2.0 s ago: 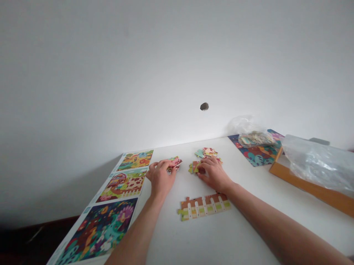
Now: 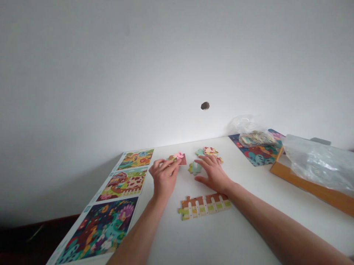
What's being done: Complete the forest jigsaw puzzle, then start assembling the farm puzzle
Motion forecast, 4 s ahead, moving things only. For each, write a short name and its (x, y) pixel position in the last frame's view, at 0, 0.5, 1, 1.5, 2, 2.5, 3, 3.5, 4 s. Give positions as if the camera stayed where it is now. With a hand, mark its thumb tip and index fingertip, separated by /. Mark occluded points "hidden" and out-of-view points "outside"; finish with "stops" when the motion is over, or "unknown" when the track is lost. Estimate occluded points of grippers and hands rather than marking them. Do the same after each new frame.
mint green puzzle piece: (194, 169) (193, 171) (195, 160) (175, 160) stops
blue and green puzzle piece: hidden hidden (194, 174) (193, 173) (193, 172) (187, 165) stops
cow-patterned puzzle piece with brown edge: hidden hidden hidden hidden hidden (210, 154) (208, 152) (193, 170) (195, 170)
left hand: (177, 165)/(181, 160) (168, 167)/(172, 160) (185, 171)/(189, 162) (172, 164)/(174, 159) (192, 181)/(198, 179) (190, 178)/(195, 173) (191, 178)/(192, 161) (190, 176)/(194, 170) (190, 178)/(194, 171)
right hand: (197, 178)/(195, 162) (200, 176)/(198, 168) (198, 168)/(199, 161) (202, 174)/(196, 168) (212, 162)/(212, 148) (210, 161)/(209, 157) (212, 155)/(208, 153) (211, 167)/(216, 161) (214, 166)/(217, 160)

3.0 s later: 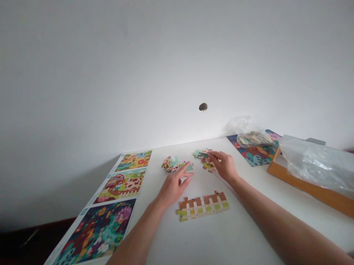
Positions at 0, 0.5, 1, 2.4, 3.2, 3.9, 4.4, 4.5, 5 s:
cow-patterned puzzle piece with brown edge: (206, 153) (192, 171) (193, 171) (195, 170) (196, 170) (196, 179) stops
red-spotted puzzle piece: hidden hidden hidden hidden hidden hidden hidden (209, 148) (214, 136)
left hand: (190, 178)/(190, 162) (188, 177)/(192, 171) (188, 179)/(192, 172) (188, 181)/(194, 175) (182, 177)/(190, 177) (191, 180)/(192, 173) (190, 178)/(192, 175) (189, 178)/(192, 176) (183, 184)/(189, 182)
right hand: (210, 155)/(207, 154) (210, 168)/(214, 162) (212, 167)/(215, 160) (213, 168)/(215, 162) (197, 177)/(197, 167) (207, 160)/(209, 152) (208, 160)/(207, 152) (209, 160)/(207, 155) (219, 152)/(216, 154)

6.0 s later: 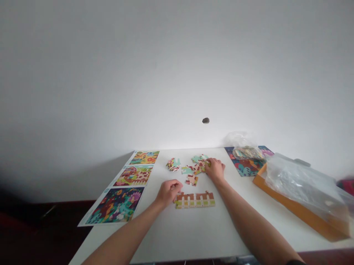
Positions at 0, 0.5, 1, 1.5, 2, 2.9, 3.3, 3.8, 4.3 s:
red-spotted puzzle piece: (200, 167) (190, 165) stops
green patterned puzzle piece: hidden hidden hidden hidden hidden (199, 165) (194, 161) (191, 168) (185, 168)
left hand: (182, 184)/(182, 189) (184, 182)/(184, 187) (196, 183)/(200, 176) (192, 191)/(197, 178) (193, 197)/(198, 182) (192, 189)/(195, 178) (187, 173)/(189, 165) (184, 175)/(187, 172) (185, 176)/(188, 174)
right hand: (208, 164)/(207, 161) (208, 161)/(208, 162) (212, 162)/(212, 163) (205, 164)/(204, 161) (202, 167)/(201, 166) (200, 167)/(201, 167) (201, 163)/(198, 162) (196, 168)/(194, 169) (193, 172)/(192, 178)

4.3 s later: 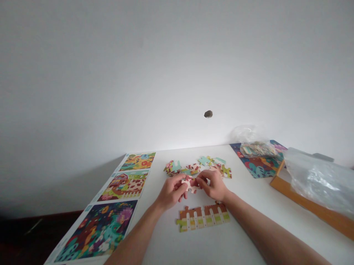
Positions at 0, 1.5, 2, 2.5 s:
left hand: (188, 184)/(191, 180) (148, 170)/(151, 171) (152, 169)/(155, 170) (182, 177)/(178, 159)

